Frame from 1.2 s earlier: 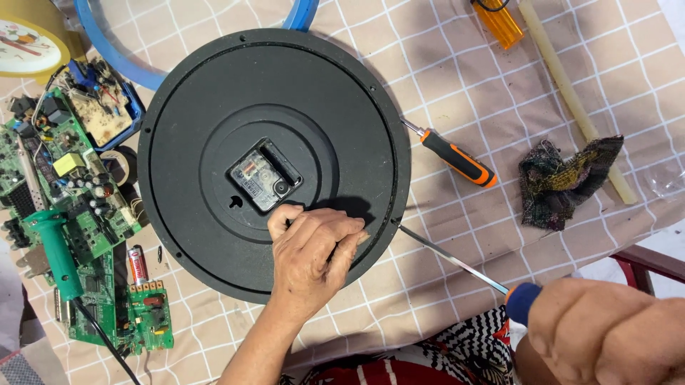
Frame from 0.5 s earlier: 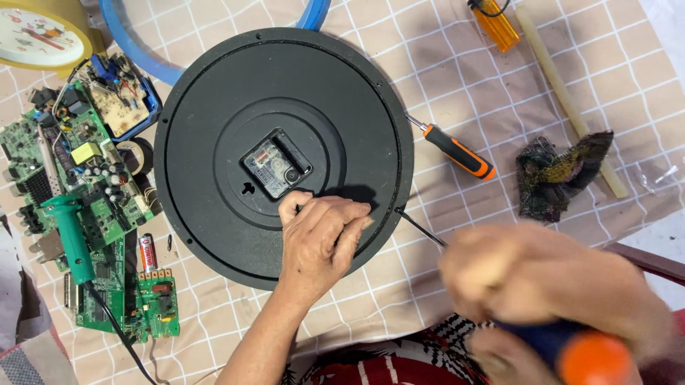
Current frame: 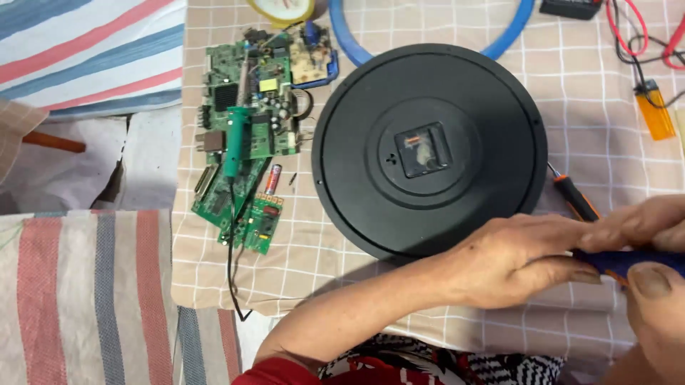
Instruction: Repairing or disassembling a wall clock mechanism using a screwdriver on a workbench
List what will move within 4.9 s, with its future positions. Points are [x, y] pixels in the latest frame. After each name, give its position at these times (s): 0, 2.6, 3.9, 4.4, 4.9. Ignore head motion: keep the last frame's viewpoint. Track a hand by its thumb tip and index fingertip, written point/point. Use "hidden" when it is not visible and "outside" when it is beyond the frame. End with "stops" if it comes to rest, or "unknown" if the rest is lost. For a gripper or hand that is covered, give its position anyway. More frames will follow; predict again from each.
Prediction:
blue-handled screwdriver: [605, 262] [650, 153] [645, 145] stops
left hand: [583, 270]/[607, 248] [523, 369]/[512, 357] unknown
right hand: [639, 272]/[637, 237] outside unknown

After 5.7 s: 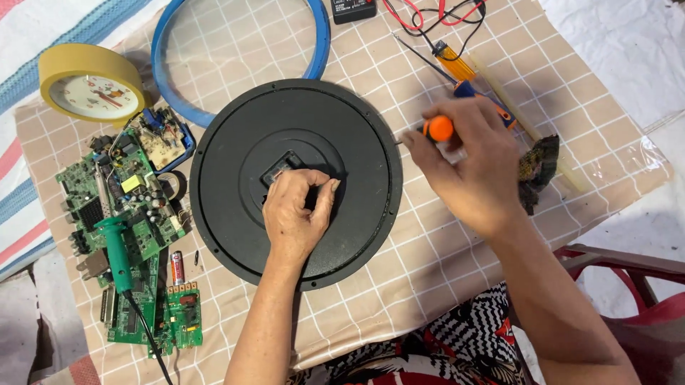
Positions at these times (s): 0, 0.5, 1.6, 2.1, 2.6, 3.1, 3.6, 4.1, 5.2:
black and orange screwdriver: [426, 132] [493, 193] [430, 212] [422, 204] [408, 220] [408, 223] [423, 220] [407, 226] [398, 213]
left hand: [333, 181]/[326, 182] [333, 179]/[325, 187] [338, 186]/[338, 181] [406, 215]/[405, 176] [421, 219]/[422, 200] [436, 228]/[424, 210] [435, 230]/[433, 205] [418, 221]/[424, 208] [418, 223]/[411, 207]
right hand: [410, 136]/[426, 116] [462, 191]/[455, 198] [409, 212]/[416, 203] [399, 215]/[406, 196] [442, 209]/[441, 215] [437, 184]/[428, 181] [441, 177]/[430, 173] [423, 194]/[422, 212] [422, 183]/[411, 188]

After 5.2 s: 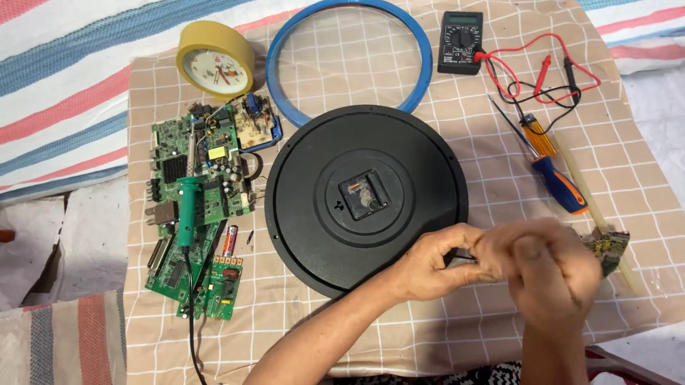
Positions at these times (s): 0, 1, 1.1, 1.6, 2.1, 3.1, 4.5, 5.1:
black and orange screwdriver: [492, 260] [486, 258] [487, 268] [507, 268] [541, 261] [532, 255] [541, 268] [538, 277]
left hand: [489, 275]/[484, 257] [485, 273]/[479, 256] [482, 280]/[477, 271] [500, 278]/[491, 256] [298, 171]/[296, 166] [305, 177]/[284, 163] stops
right hand: [529, 240]/[508, 241] [508, 245]/[503, 253] [500, 262]/[500, 289] [530, 253]/[514, 257] [571, 242]/[569, 251] [541, 233]/[522, 236] [554, 254]/[584, 255] [543, 289]/[552, 287]

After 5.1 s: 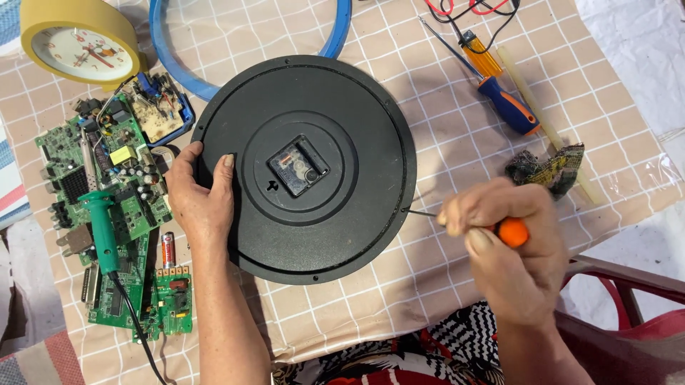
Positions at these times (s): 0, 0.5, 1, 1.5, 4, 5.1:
round black wall clock body: [303, 169] [303, 169] [303, 169] [303, 169] [324, 166] [349, 162]
black and orange screwdriver: [469, 222] [481, 224] [475, 237] [516, 173] [380, 173] [380, 173]
left hand: [224, 159]/[196, 145] [225, 157]/[196, 143] [226, 156]/[196, 142] [227, 156]/[200, 142] [229, 155]/[205, 149] [251, 154]/[232, 145]
right hand: [477, 233]/[483, 232] [503, 198]/[499, 188] [509, 238]/[478, 228] [570, 149]/[564, 155] [617, 222]/[615, 222] [472, 173]/[466, 157]

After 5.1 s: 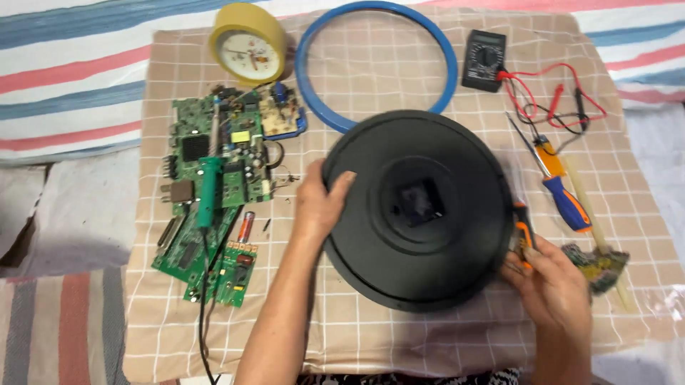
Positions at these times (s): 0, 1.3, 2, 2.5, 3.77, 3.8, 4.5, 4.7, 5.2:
round black wall clock body: [417, 210] [407, 224] stops
black and orange screwdriver: [521, 222] [523, 189] [534, 192] hidden [517, 177] stops
left hand: [350, 176]/[330, 164] [297, 151]/[293, 144] [330, 86]/[303, 87] [325, 84]/[303, 86] [332, 173]/[314, 162] [333, 186]/[314, 174] [343, 222]/[312, 196] stops
right hand: [523, 253]/[519, 238] [527, 220]/[540, 206] [528, 224]/[536, 210] [489, 123]/[495, 116] [472, 173]/[480, 154] [475, 183]/[484, 164] [487, 198]/[503, 184] stops

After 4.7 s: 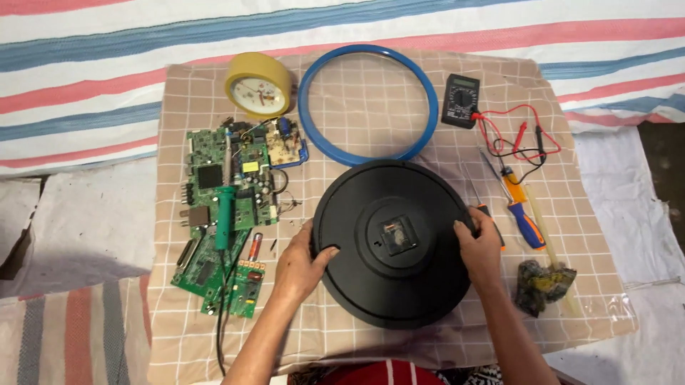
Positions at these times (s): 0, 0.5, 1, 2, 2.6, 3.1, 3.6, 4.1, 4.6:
round black wall clock body: [394, 243] [392, 244] [391, 245] [373, 213] [367, 215] [369, 215] stops
black and orange screwdriver: [485, 213] [485, 213] [485, 213] [485, 213] [479, 211] [533, 234] [510, 273] [502, 272] [494, 272]
left hand: [337, 248]/[310, 222] [337, 246]/[311, 221] [335, 247]/[322, 230] [312, 227]/[287, 202] stops
right hand: [457, 222]/[471, 211] [458, 222]/[473, 211] [461, 223]/[473, 212] [451, 241]/[461, 224] [474, 232]/[491, 218] [542, 257]/[550, 245] [546, 279]/[552, 265] [539, 274]/[542, 264] [522, 277]/[532, 265]

